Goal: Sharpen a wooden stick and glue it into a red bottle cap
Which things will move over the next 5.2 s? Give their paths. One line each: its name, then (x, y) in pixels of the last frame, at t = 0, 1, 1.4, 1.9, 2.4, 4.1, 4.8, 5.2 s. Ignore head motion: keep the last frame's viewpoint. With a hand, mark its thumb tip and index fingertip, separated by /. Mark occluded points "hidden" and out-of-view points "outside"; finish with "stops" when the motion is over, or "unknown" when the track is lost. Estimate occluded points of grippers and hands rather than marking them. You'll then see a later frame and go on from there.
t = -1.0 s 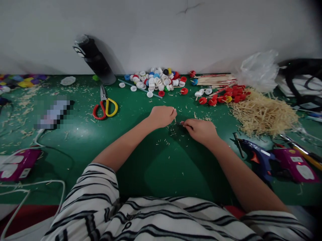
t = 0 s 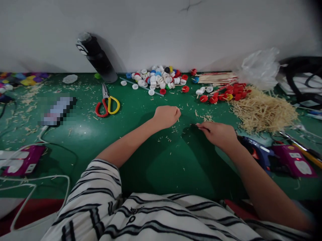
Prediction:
thin wooden stick: (178, 117) (176, 116) (176, 117) (176, 116) (176, 117) (152, 94) (157, 98) (159, 101)
small black craft knife: (200, 127) (195, 133) (193, 133) (189, 143) (176, 161) (163, 115) (195, 136) (177, 135)
left hand: (178, 109)/(172, 119) (176, 109)/(170, 118) (176, 109)/(170, 118) (175, 109)/(170, 119) (175, 109)/(170, 118) (148, 87)/(149, 98) (151, 91)/(151, 102) (154, 93)/(153, 104)
right hand: (200, 127)/(196, 128) (186, 131)/(202, 141) (185, 130)/(199, 140) (192, 147)/(189, 148) (176, 162)/(177, 163) (164, 103)/(165, 92) (191, 121)/(187, 121) (181, 139)/(179, 141)

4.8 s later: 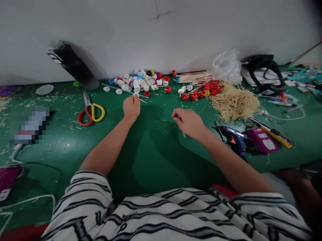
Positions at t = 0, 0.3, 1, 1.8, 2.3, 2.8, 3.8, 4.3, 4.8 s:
thin wooden stick: (142, 100) (145, 102) (148, 105) (150, 107) (159, 116) (160, 115) (157, 129) (165, 128) (164, 127)
small black craft knife: (182, 131) (165, 133) (201, 116) (188, 117) (177, 118) (176, 117) (172, 135) (174, 136) (174, 133)
small clump of wood shavings: (190, 116) (190, 116) (200, 107) (214, 104) hidden hidden hidden hidden hidden
left hand: (135, 94)/(137, 105) (138, 95)/(139, 107) (145, 97)/(143, 108) (147, 101)/(144, 110) (160, 113)/(157, 117) (159, 109)/(158, 112) (159, 124)/(152, 129) (164, 127)/(162, 130) (164, 126)/(161, 128)
right hand: (176, 118)/(173, 118) (170, 137)/(169, 138) (199, 109)/(197, 108) (215, 104)/(211, 105) (180, 122)/(176, 122) (180, 123)/(178, 114) (175, 137)/(169, 137) (175, 136)/(172, 137) (176, 133)/(170, 133)

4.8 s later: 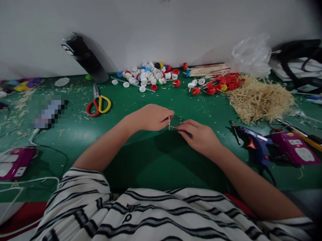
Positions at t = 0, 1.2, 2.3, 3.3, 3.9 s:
left hand: (168, 121)/(166, 124) (171, 118)/(163, 125) (169, 117)/(159, 122) stops
right hand: (181, 131)/(175, 130) (181, 131)/(176, 133) (182, 135)/(177, 137) (182, 131)/(176, 131) (181, 130)/(177, 130)

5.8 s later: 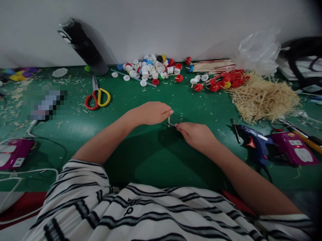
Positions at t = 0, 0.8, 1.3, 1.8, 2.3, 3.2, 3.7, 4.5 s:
right hand: (181, 130)/(176, 131) (181, 124)/(176, 124) (180, 123)/(176, 124) (181, 125)/(177, 127) (182, 124)/(176, 125) (181, 127)/(176, 128) (182, 126)/(177, 126) (182, 130)/(177, 131)

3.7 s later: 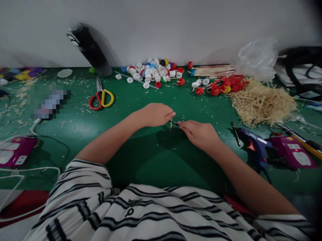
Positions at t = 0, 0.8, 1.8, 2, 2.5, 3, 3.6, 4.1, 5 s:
right hand: (183, 127)/(178, 128) (183, 132)/(178, 132) (184, 130)/(180, 132) (185, 131)/(181, 133) stops

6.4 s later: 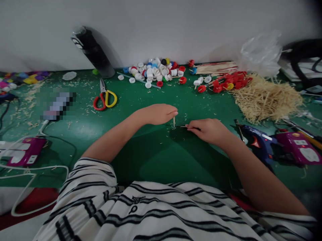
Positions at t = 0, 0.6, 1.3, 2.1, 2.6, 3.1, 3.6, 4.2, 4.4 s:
small black craft knife: (187, 127) (184, 126) (185, 126) (184, 125) (181, 121) (181, 127) (186, 128) (181, 126) (181, 127)
right hand: (190, 128)/(188, 131) (186, 127)/(183, 129) (189, 128)/(186, 131) (185, 126)/(179, 123) (183, 124)/(177, 122) (184, 128)/(176, 126) (189, 129)/(181, 129) (184, 127)/(178, 127) (184, 129)/(179, 128)

